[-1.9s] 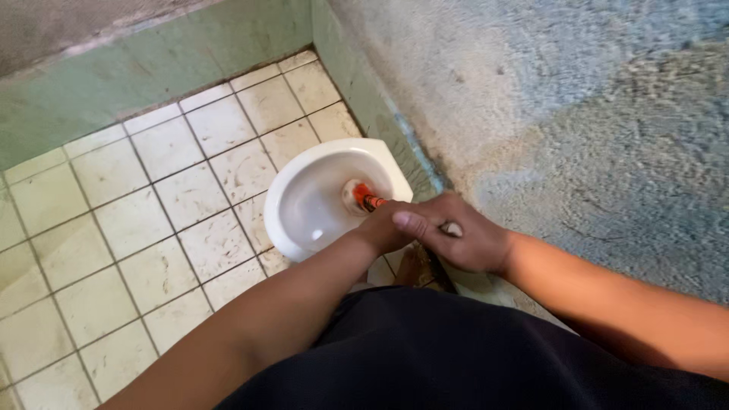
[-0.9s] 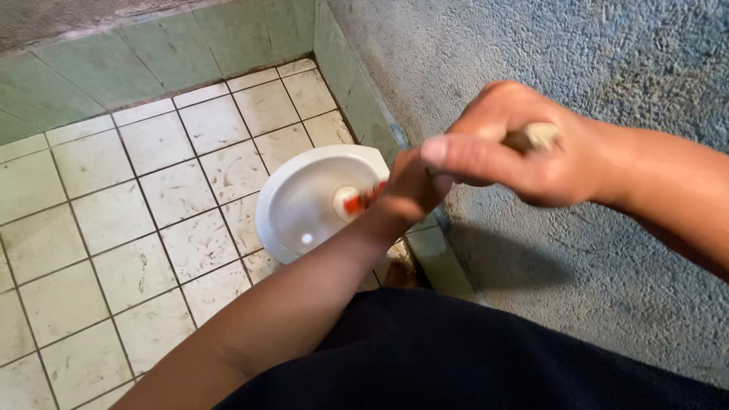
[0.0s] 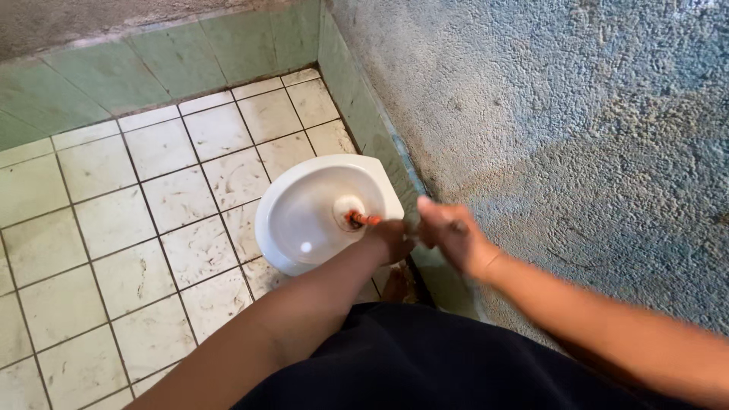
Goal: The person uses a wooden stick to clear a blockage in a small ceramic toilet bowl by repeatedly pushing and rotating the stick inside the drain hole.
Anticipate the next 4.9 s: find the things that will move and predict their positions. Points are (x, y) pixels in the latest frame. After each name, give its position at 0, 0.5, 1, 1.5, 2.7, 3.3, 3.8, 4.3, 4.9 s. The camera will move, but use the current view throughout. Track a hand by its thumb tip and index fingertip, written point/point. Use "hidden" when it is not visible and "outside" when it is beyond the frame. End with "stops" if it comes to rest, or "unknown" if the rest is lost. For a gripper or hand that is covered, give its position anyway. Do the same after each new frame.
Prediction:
wooden stick with orange brush head: (406, 230) (434, 257) (391, 242) (411, 267) (412, 297) (439, 291) (409, 263) (441, 251) (449, 233)
left hand: (412, 244)/(411, 236) (424, 263)/(421, 259) (408, 272)/(411, 262) (414, 283)/(406, 277) (410, 299)/(392, 305) (418, 297)/(413, 292) (424, 283)/(420, 277) (459, 261)/(457, 251) (462, 250)/(463, 239)
right hand: (413, 208)/(421, 242) (522, 204)/(536, 271) (414, 240)/(414, 266) (465, 261)/(486, 313) (499, 298)/(512, 359) (510, 316)/(508, 355) (420, 286)/(409, 302) (456, 214)/(494, 268) (491, 208)/(515, 264)

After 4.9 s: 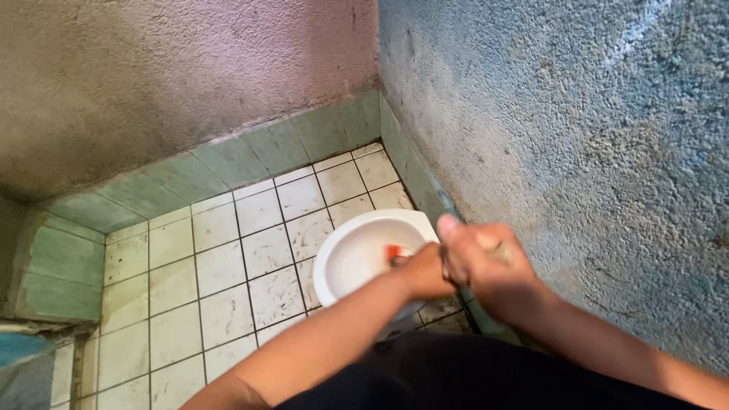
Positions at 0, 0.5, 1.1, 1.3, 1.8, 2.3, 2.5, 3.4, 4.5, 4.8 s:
wooden stick with orange brush head: (440, 257) (418, 286) (421, 276) (424, 287) (425, 303) (422, 278) (408, 290) (403, 287) (406, 278) (418, 281)
left hand: (467, 282)/(470, 273) (445, 312)/(453, 309) (449, 292)/(447, 291) (433, 305)/(428, 304) (436, 314)/(432, 315) (440, 297)/(443, 294) (430, 320)/(427, 318) (431, 321)/(426, 320) (430, 312)/(434, 306) (444, 308)/(446, 301)
right hand: (446, 223)/(474, 272) (411, 288)/(414, 308) (420, 243)/(445, 287) (447, 235)/(473, 287) (457, 266)/(474, 312) (429, 260)/(431, 293) (413, 293)/(418, 316) (394, 295)/(388, 299) (399, 280)/(415, 308) (414, 274)/(421, 300)

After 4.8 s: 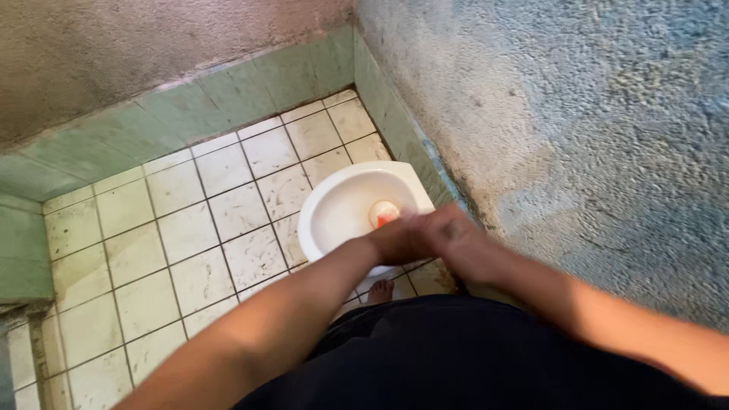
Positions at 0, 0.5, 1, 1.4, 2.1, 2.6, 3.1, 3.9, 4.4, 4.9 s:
wooden stick with orange brush head: (410, 229) (412, 232) (426, 240) (421, 241) (405, 235) (404, 238) (435, 100) (395, 152) (401, 239) (377, 220)
left hand: (435, 253)/(436, 245) (456, 263)/(456, 251) (447, 257)/(440, 250) (421, 247)/(416, 252) (406, 234)/(390, 243) (421, 261)/(418, 258) (430, 137)/(418, 131) (394, 169)/(392, 159) (409, 253)/(407, 241) (395, 223)/(384, 233)
right hand: (411, 224)/(418, 250) (434, 253)/(462, 282) (442, 219)/(456, 257) (472, 197)/(494, 250) (462, 196)/(455, 246) (418, 244)/(417, 255) outside/(492, 69) (407, 98)/(405, 148) (403, 245)/(398, 247) (399, 222)/(389, 243)

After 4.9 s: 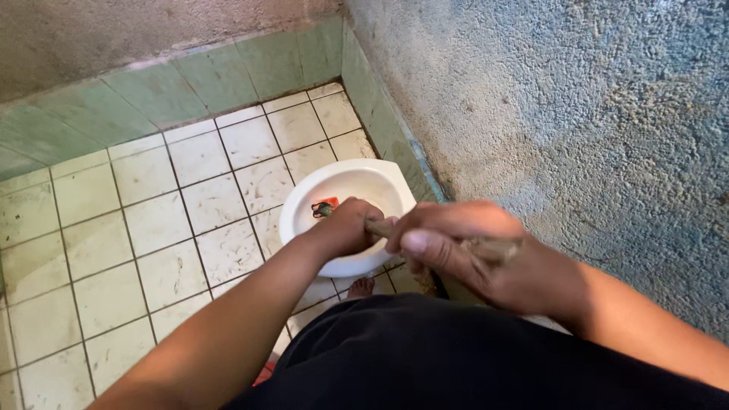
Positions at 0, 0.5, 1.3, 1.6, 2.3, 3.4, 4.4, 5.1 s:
wooden stick with orange brush head: (378, 228) (388, 217) (386, 237) (385, 231) (382, 236) (413, 244) (399, 241) (412, 231)
left hand: (392, 229)/(380, 239) (399, 206)/(386, 226) (393, 229)/(379, 247) (396, 227)/(378, 245) (388, 230)/(379, 247) (403, 240)/(392, 254) (400, 226)/(385, 245) (423, 236)/(405, 248)
right hand: (411, 237)/(395, 256) (437, 206)/(417, 237) (423, 249)/(421, 286) (406, 245)/(400, 270) (413, 232)/(408, 268) (463, 240)/(455, 279) (437, 242)/(449, 274) (462, 244)/(455, 236)

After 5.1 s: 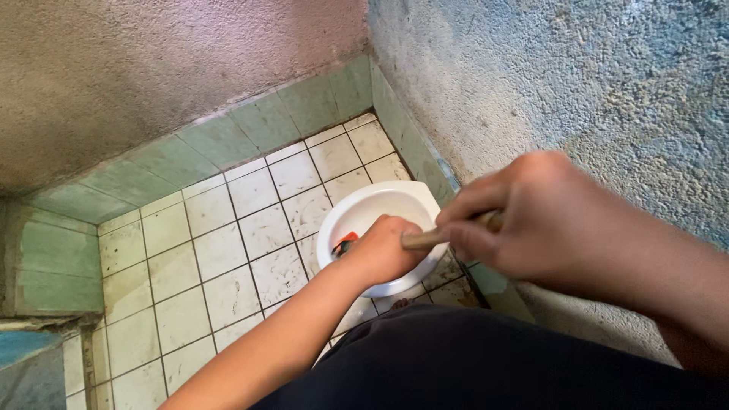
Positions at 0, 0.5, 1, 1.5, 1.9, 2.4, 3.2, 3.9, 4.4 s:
wooden stick with orange brush head: (417, 240) (410, 249) (405, 243) (417, 235) (411, 253) (405, 236) (422, 228) (448, 245) (515, 232)
left hand: (435, 246)/(419, 258) (424, 248)/(411, 261) (419, 248)/(413, 251) (425, 237)/(416, 247) (426, 243)/(409, 264) (421, 242)/(410, 249) (424, 231)/(426, 234) (453, 257)/(446, 260) (510, 209)/(488, 227)
right hand: (452, 246)/(449, 240) (415, 262)/(400, 249) (407, 245)/(411, 252) (444, 244)/(429, 242) (434, 288)/(403, 283) (437, 269)/(409, 265) (453, 235)/(433, 217) (487, 238)/(480, 249) (651, 287)/(620, 276)

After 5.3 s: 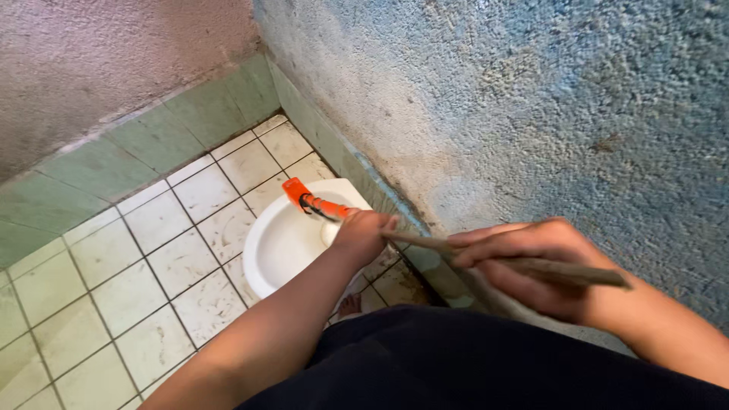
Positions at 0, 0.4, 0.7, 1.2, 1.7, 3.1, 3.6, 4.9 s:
wooden stick with orange brush head: (416, 240) (423, 233) (415, 207) (415, 227) (395, 249) (449, 251) (443, 250) (468, 245)
left hand: (401, 218)/(389, 239) (402, 215)/(392, 231) (412, 214)/(400, 216) (413, 216)/(405, 228) (379, 251)/(374, 252) (426, 252)/(415, 258) (409, 260)/(417, 250) (447, 240)/(436, 243)
right hand: (489, 271)/(463, 263) (491, 255)/(475, 246) (512, 166)/(515, 197) (555, 184)/(552, 263) (518, 198)/(516, 262) (601, 209)/(599, 272) (589, 216)/(592, 278) (633, 220)/(612, 285)

